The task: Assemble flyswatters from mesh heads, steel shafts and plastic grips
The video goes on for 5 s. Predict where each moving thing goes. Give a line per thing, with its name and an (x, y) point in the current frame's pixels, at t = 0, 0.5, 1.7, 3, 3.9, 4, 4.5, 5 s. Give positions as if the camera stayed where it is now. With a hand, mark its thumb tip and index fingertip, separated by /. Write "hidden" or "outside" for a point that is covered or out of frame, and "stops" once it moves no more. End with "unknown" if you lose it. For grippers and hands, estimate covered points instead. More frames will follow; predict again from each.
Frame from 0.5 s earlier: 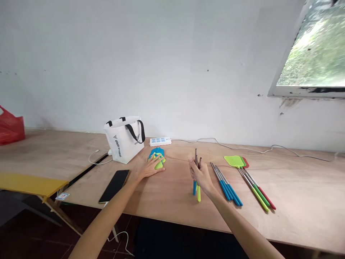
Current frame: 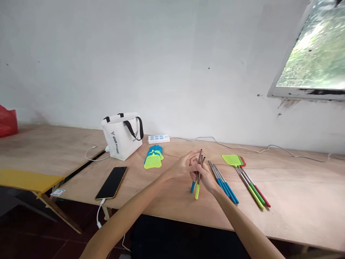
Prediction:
steel shafts with lime and blue grips: (198, 176) (197, 171) (232, 182) (231, 175) stops
lime, green and red mesh heads: (232, 160) (232, 160) (232, 160) (240, 155) (182, 196) (184, 195) (190, 225) (205, 234)
steel shafts with lime, green and red grips: (253, 188) (253, 188) (253, 188) (253, 186) (225, 186) (228, 185) (224, 185) (228, 182)
left hand: (201, 167)/(203, 151) (202, 164)/(201, 159) (225, 190)/(227, 183) (227, 205)/(228, 197) (164, 177)/(196, 173) (165, 174)/(195, 174) (182, 252)/(201, 198) (207, 229)/(210, 217)
right hand: (193, 163)/(193, 168) (192, 176)/(192, 178) (233, 178)/(231, 179) (237, 168)/(238, 165) (202, 190)/(201, 191) (201, 188)/(201, 192) (201, 193)/(204, 203) (205, 195)/(211, 204)

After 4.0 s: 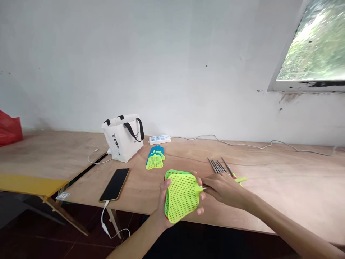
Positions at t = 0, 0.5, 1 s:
left hand: (166, 174)/(196, 173) (184, 252)/(203, 197) (209, 228)/(212, 216)
right hand: (203, 187)/(203, 191) (203, 192)/(206, 201) (207, 194)/(213, 202)

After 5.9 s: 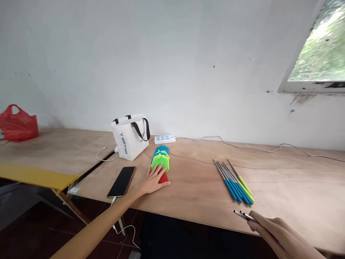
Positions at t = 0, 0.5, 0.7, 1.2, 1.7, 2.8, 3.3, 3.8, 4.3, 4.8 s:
lime, green and red mesh heads: (161, 169) (161, 167) (163, 164) (162, 165) (160, 164) (159, 170) (158, 165) (162, 167) (164, 164) (165, 160)
steel shafts with lime, green and red grips: (259, 226) (280, 183) (267, 167) (261, 171) (247, 182) stops
stack of blue mesh heads: (162, 151) (162, 151) (162, 151) (162, 151) (162, 151) (162, 151) (162, 151) (161, 148) (163, 147) (164, 144)
left hand: (168, 183)/(167, 167) (169, 173)/(169, 161) (169, 169)/(171, 160) (170, 165)/(169, 159) (173, 160)/(171, 154) (158, 154)/(157, 150) (159, 150)/(159, 147) (159, 151)/(159, 150) (161, 149)/(159, 146) (163, 147)/(160, 144)
right hand: (256, 223)/(245, 214) (271, 155)/(270, 168) (260, 147)/(266, 158) (252, 157)/(253, 162) (241, 171)/(243, 166) (160, 155)/(162, 150) (161, 153)/(162, 148) (163, 154)/(161, 149) (165, 151)/(163, 145) (166, 148)/(165, 142)

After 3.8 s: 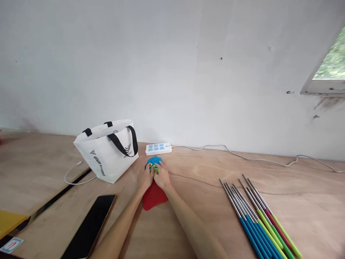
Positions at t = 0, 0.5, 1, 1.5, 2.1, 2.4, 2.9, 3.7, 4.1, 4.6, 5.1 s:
lime, green and red mesh heads: (155, 189) (157, 184) (159, 179) (156, 183) (156, 182) (156, 179) (157, 178) (156, 178) (153, 177) (153, 176) (152, 173)
steel shafts with lime, green and red grips: (271, 216) (271, 216) (271, 216) (271, 216) (271, 216) (271, 216) (273, 221) (279, 227) (291, 244) outside outside
bunch of steel shafts for blue grips: (239, 214) (239, 214) (239, 214) (239, 214) (239, 214) (239, 214) (239, 214) (237, 210) (234, 210) (232, 210) (227, 204)
left hand: (152, 167)/(151, 164) (154, 163)/(152, 159) (156, 160)/(154, 156) (148, 159)/(148, 158) (154, 174)/(152, 168) (152, 181)/(150, 171) (154, 182)/(152, 172) (155, 203)/(153, 189) (170, 185)/(174, 182) (168, 179)/(170, 176) (168, 178)/(169, 172)
right hand: (156, 171)/(154, 164) (158, 166)/(157, 158) (161, 163)/(159, 154) (158, 165)/(158, 159) (162, 184)/(163, 173) (165, 216)/(163, 194) (274, 220)/(265, 208) (248, 234)/(255, 224) (253, 237)/(255, 224) (249, 233)/(248, 231) (241, 239)/(235, 213)

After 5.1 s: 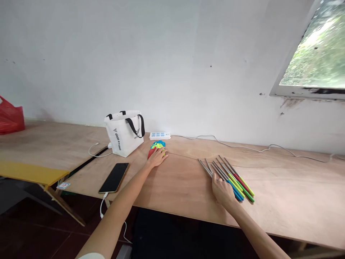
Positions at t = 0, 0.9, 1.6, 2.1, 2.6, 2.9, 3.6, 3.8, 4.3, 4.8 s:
bunch of steel shafts for blue grips: (209, 171) (180, 174) (182, 172) (181, 173) (183, 174) (184, 175) (189, 178) stops
blue plastic grips: hidden (189, 200) (186, 194) (183, 196) (183, 197) (183, 198) (187, 199) stops
left hand: (167, 155)/(168, 152) (183, 170)/(189, 169) (189, 177)/(189, 176) (184, 176)/(189, 180) (187, 177)/(192, 180) (188, 177)/(193, 182) (192, 181)/(193, 191) stops
right hand: (216, 191)/(214, 177) (186, 194)/(180, 187) (182, 196)/(182, 180) (181, 198)/(180, 184) (181, 204)/(180, 185) (198, 172)/(197, 154) (191, 172)/(188, 175) (191, 176)/(188, 177) (192, 173)/(189, 176) (192, 171)/(189, 174)

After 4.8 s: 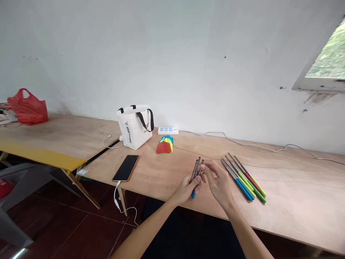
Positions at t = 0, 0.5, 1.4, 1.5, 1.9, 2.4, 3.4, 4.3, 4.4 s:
bunch of steel shafts for blue grips: (197, 173) (181, 163) (186, 159) (186, 157) (185, 155) (187, 156) (184, 156) (189, 155) (188, 155)
blue plastic grips: (194, 194) (190, 185) (195, 184) (199, 184) (208, 175) (206, 162) stops
left hand: (200, 177)/(201, 183) (188, 163)/(189, 168) (188, 149)/(188, 158) (186, 143)/(186, 153) (185, 141)/(186, 148) (187, 142)/(188, 151) (187, 143)/(186, 143) (192, 166)/(191, 155) (194, 165)/(193, 155)
right hand: (202, 165)/(199, 169) (194, 184)/(190, 188) (192, 180)/(193, 188) (197, 182)/(197, 192) (207, 170)/(207, 177) (203, 162)/(203, 163) (212, 161)/(216, 164) (232, 177)/(233, 174) (235, 180)/(237, 178)

